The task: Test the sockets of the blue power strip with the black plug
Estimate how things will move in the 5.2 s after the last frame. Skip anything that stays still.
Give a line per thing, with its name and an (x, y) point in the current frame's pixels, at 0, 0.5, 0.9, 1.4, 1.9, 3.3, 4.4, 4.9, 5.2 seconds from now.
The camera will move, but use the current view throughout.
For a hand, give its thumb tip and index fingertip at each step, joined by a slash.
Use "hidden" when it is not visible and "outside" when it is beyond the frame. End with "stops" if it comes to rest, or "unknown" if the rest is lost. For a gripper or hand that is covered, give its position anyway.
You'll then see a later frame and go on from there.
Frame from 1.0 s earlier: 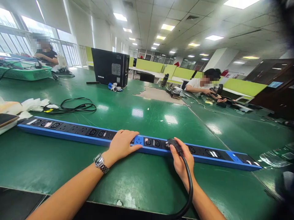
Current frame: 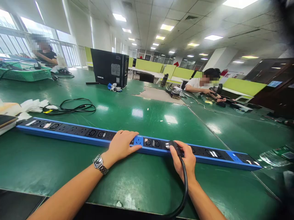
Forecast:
right hand: (171, 147)/(173, 142) (168, 147)/(170, 142) (165, 147)/(166, 142) (164, 148)/(168, 143) (165, 148)/(167, 144) (172, 147)/(171, 144) (164, 147)/(169, 140) (163, 146)/(165, 141) (164, 147)/(167, 143)

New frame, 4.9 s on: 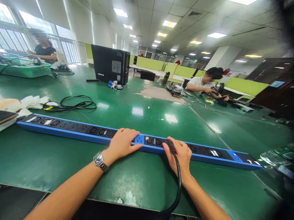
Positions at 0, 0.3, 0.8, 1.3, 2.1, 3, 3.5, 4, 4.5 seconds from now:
right hand: (164, 144)/(167, 139) (165, 145)/(168, 141) (167, 147)/(170, 139) (164, 148)/(166, 139) (158, 130)/(159, 140) (167, 125)/(163, 135) (175, 143)/(170, 138) (160, 140)/(164, 140) (162, 138)/(163, 139)

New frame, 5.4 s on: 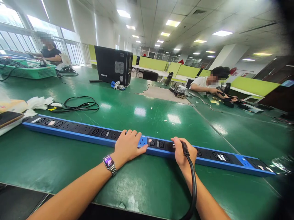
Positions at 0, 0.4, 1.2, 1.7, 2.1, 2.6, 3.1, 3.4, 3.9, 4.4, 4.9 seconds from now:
black plug with thick cable: (183, 147) (177, 146) (174, 146) (168, 146) (169, 147) (174, 148) stops
right hand: (176, 137)/(173, 140) (169, 139)/(169, 141) (171, 135)/(167, 136) (151, 131)/(160, 143) (155, 126)/(160, 138) (182, 149)/(176, 141) (164, 142)/(170, 142) (165, 140)/(170, 143) (166, 139)/(170, 144) (166, 139)/(170, 144) (166, 139)/(168, 141)

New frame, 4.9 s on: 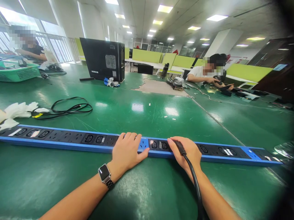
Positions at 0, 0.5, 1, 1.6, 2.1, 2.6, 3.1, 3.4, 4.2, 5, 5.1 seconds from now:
black plug with thick cable: (179, 147) (180, 147) (180, 147) (185, 147) (183, 147) (179, 146) (185, 143) (149, 145) (145, 144) stops
right hand: (169, 140)/(170, 140) (169, 139)/(170, 140) (170, 139)/(170, 140) (176, 137)/(175, 140) (173, 138)/(172, 141) (168, 144)/(171, 139) (179, 145)/(179, 137) (148, 147)/(146, 140) (158, 142)/(152, 135) (148, 139)/(146, 137) (146, 139)/(145, 138)

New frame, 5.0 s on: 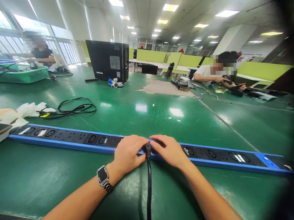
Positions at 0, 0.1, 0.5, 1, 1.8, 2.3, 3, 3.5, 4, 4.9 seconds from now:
black plug with thick cable: (147, 147) (147, 147) (147, 148) (148, 147) (100, 136) (112, 142) (111, 142) (110, 144) (112, 142) (142, 142)
left hand: (147, 149)/(149, 142) (146, 148)/(149, 142) (145, 148)/(149, 143) (149, 148)/(150, 142) (103, 134)/(103, 130) (116, 143)/(116, 138) (116, 151)/(116, 137) (117, 151)/(117, 140) (115, 147)/(116, 137) (148, 144)/(145, 138)
right hand: (151, 141)/(149, 139) (149, 141)/(148, 140) (147, 142)/(146, 142) (153, 147)/(147, 140) (151, 147)/(148, 140) (150, 147)/(147, 140) (150, 146)/(148, 140) (150, 146)/(147, 140) (150, 146)/(147, 140) (155, 138)/(150, 141)

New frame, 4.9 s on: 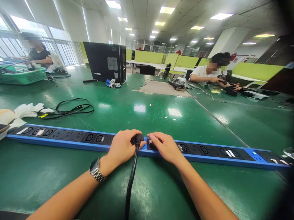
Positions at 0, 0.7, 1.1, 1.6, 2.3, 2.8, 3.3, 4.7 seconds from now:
black plug with thick cable: (138, 139) (142, 142) (142, 143) (142, 144) (143, 144) (143, 144) (153, 136) (179, 145)
left hand: (144, 141)/(141, 135) (147, 145)/(145, 139) (142, 144)/(145, 139) (140, 145)/(145, 140) (142, 149)/(143, 138) (140, 149)/(142, 141) (147, 152)/(144, 137) (146, 156)/(145, 136)
right hand: (150, 136)/(146, 139) (150, 137)/(146, 139) (149, 142)/(143, 143) (146, 145)/(142, 147) (147, 151)/(141, 139) (139, 146)/(140, 140) (145, 138)/(146, 134) (174, 142)/(170, 140)

